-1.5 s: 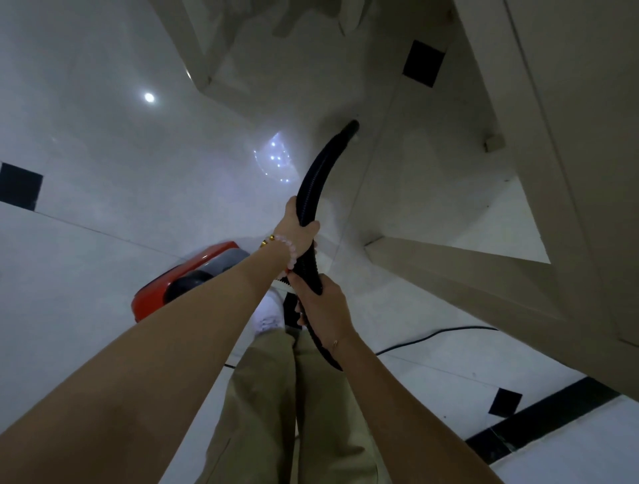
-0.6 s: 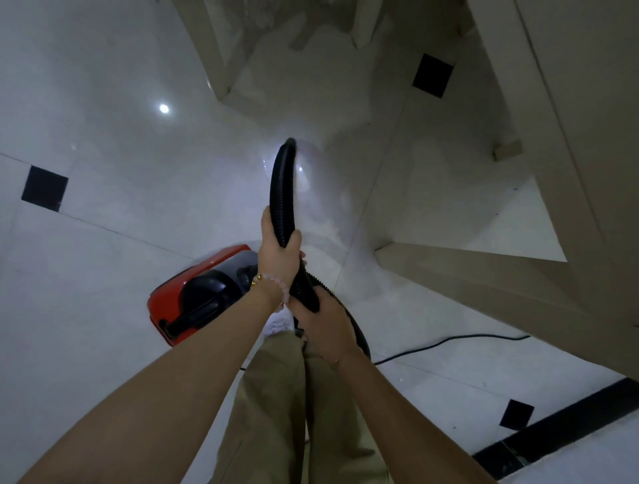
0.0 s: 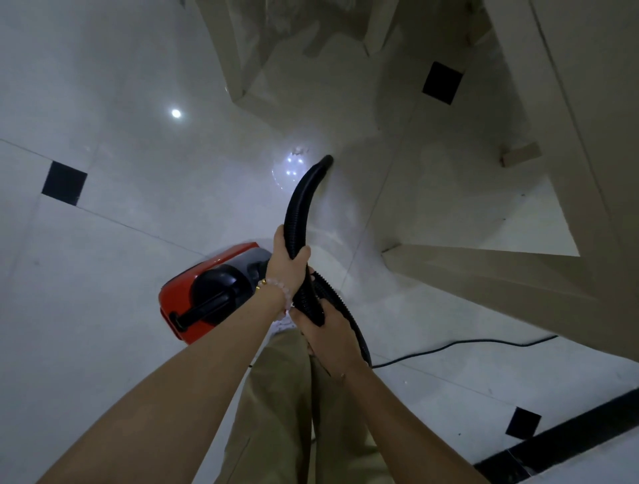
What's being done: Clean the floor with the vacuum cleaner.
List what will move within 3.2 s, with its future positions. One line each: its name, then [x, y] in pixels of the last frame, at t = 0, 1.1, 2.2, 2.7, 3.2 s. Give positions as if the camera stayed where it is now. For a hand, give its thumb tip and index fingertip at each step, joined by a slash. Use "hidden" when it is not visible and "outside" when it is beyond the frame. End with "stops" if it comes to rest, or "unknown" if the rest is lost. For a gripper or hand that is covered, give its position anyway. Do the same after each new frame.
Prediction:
black ribbed vacuum hose: [305, 291] [298, 296] [310, 278] [335, 263] [337, 242]
left hand: [306, 245]/[299, 229] [298, 246]/[288, 230] [314, 233]/[305, 219] [354, 233]/[350, 219] [346, 204]/[332, 186]
right hand: [293, 306]/[299, 309] [283, 308]/[287, 312] [294, 285]/[295, 296] [319, 269]/[321, 295] [319, 243]/[321, 265]

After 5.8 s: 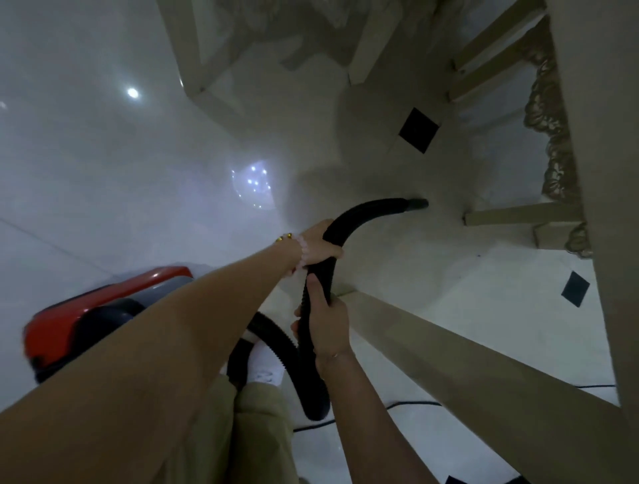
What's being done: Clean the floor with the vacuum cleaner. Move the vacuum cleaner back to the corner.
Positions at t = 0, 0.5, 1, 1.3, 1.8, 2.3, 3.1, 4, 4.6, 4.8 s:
red and black canister vacuum cleaner: [98, 319] [98, 319] [98, 319] [98, 319] [105, 337] [79, 347] hidden hidden hidden hidden
black ribbed vacuum hose: [319, 274] [216, 286] [82, 344] [47, 356] [90, 349] [55, 376] hidden hidden hidden hidden
right hand: [311, 275]/[304, 304] [195, 301]/[215, 318] [51, 366]/[83, 351] [27, 365]/[38, 369] [65, 358]/[85, 353] [18, 385]/[45, 381] unknown

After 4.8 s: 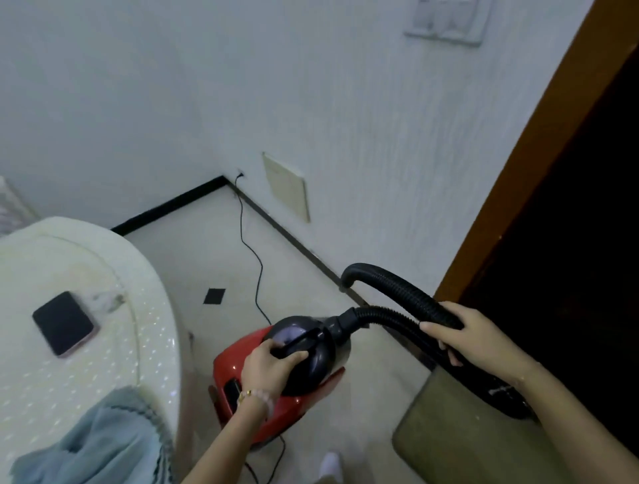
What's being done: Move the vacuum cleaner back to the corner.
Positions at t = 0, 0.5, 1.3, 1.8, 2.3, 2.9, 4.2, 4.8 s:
red and black canister vacuum cleaner: [283, 374] [254, 271] [169, 197] [141, 169] [138, 150] [173, 166] [193, 175] [191, 171]
black ribbed vacuum hose: [459, 339] [371, 196] [232, 124] [194, 110] [187, 110] [205, 135] [217, 148] [215, 146]
left hand: [307, 352]/[291, 348] [266, 240]/[253, 246] [175, 176]/[166, 184] [146, 153]/[138, 161] [149, 144]/[145, 150] [181, 165]/[179, 170] [196, 175]/[194, 178] [191, 174]/[192, 176]
right hand: [421, 327]/[422, 324] [346, 188]/[351, 192] [214, 122]/[218, 125] [180, 108]/[184, 110] [176, 108]/[180, 111] [196, 132]/[199, 135] [211, 147]/[213, 150] [209, 145]/[212, 148]

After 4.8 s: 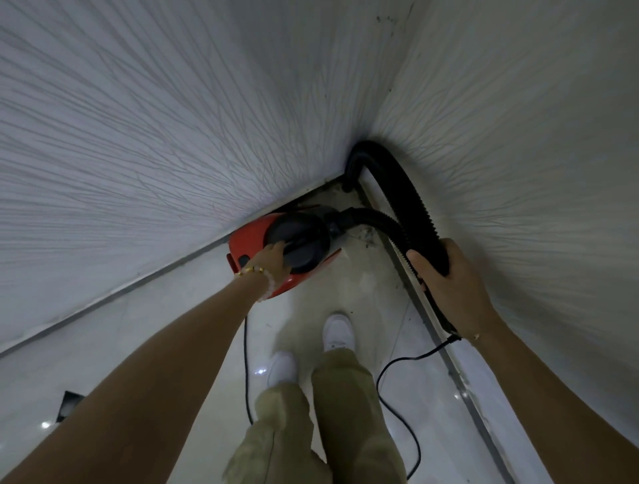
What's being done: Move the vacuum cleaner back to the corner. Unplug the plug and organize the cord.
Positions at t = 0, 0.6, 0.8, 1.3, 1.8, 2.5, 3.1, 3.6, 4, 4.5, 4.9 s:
red and black canister vacuum cleaner: [288, 247] [283, 250] [280, 254] [280, 266] [277, 272] [274, 277] [230, 306] stops
black ribbed vacuum hose: [424, 239] [437, 256] [466, 282] stops
black power cord with plug: [382, 399] [382, 399] [382, 399] [382, 399] [338, 410] [314, 412] outside [279, 449] [285, 442] outside [208, 481]
left hand: [287, 262]/[282, 244] [277, 268]/[279, 241] [275, 270]/[283, 243] [299, 250]/[302, 228] [298, 248]/[303, 226] [303, 247]/[307, 225] [323, 365]/[352, 358] [306, 303]/[308, 296] [281, 306]/[289, 314] [325, 384]/[353, 371] [305, 333]/[295, 344]
right hand: [409, 250]/[416, 258] [432, 280]/[461, 260] [446, 353]/[487, 343] [394, 358]/[417, 354] [434, 333]/[445, 328] [420, 349]/[409, 337] [329, 357]/[320, 356] [330, 381]/[325, 379] [354, 387]/[356, 374] [329, 383]/[335, 369] [306, 399]/[296, 390]

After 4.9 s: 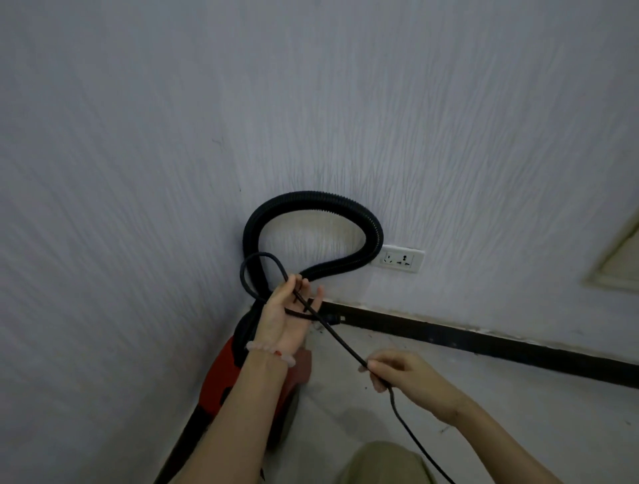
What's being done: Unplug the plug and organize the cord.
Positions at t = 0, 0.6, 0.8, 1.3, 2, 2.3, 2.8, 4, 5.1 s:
black power cord with plug: [310, 309] [299, 335] [317, 343] [325, 335] [312, 317] [293, 317] [312, 323] [320, 322] [272, 300]
left hand: [300, 275]/[299, 278] [315, 320]/[315, 312] [346, 341]/[339, 328] [353, 339]/[353, 337] [330, 306]/[332, 295] [303, 288]/[302, 297] [332, 313]/[335, 314] [338, 323]/[341, 313] [268, 274]/[280, 277]
right hand: [367, 359]/[356, 370] [367, 350]/[364, 352] [353, 338]/[353, 334] [346, 337]/[355, 328] [343, 334]/[328, 320] [349, 358]/[336, 373] [374, 345]/[375, 342] [378, 298]/[371, 301] [384, 374]/[373, 393]

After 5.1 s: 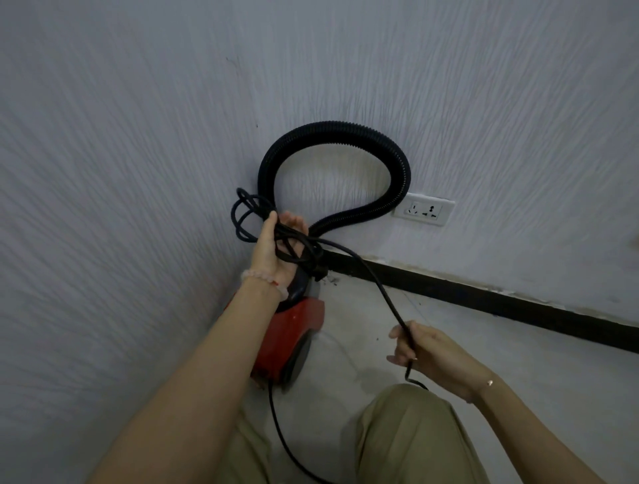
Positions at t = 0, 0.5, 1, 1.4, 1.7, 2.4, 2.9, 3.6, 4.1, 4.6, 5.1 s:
black power cord with plug: [282, 234] [330, 287] [335, 310] [293, 256] [300, 261] [307, 258] [254, 240] [192, 367] [196, 402] [256, 424] [215, 433]
left hand: [279, 211]/[292, 214] [352, 272]/[353, 282] [363, 310]/[362, 312] [319, 238]/[319, 236] [319, 256]/[322, 249] [329, 246]/[327, 243] [269, 219]/[267, 221] [222, 368]/[223, 367] [210, 387]/[211, 392] [277, 426]/[277, 418] [224, 408]/[237, 415]
right hand: [400, 322]/[386, 341] [365, 291]/[364, 294] [356, 288]/[369, 282] [400, 283]/[395, 275] [374, 274]/[361, 263] [351, 302]/[335, 284] [328, 344]/[315, 356] [225, 355]/[228, 351] [258, 387]/[254, 380] [267, 428]/[265, 433] [218, 455]/[232, 420]

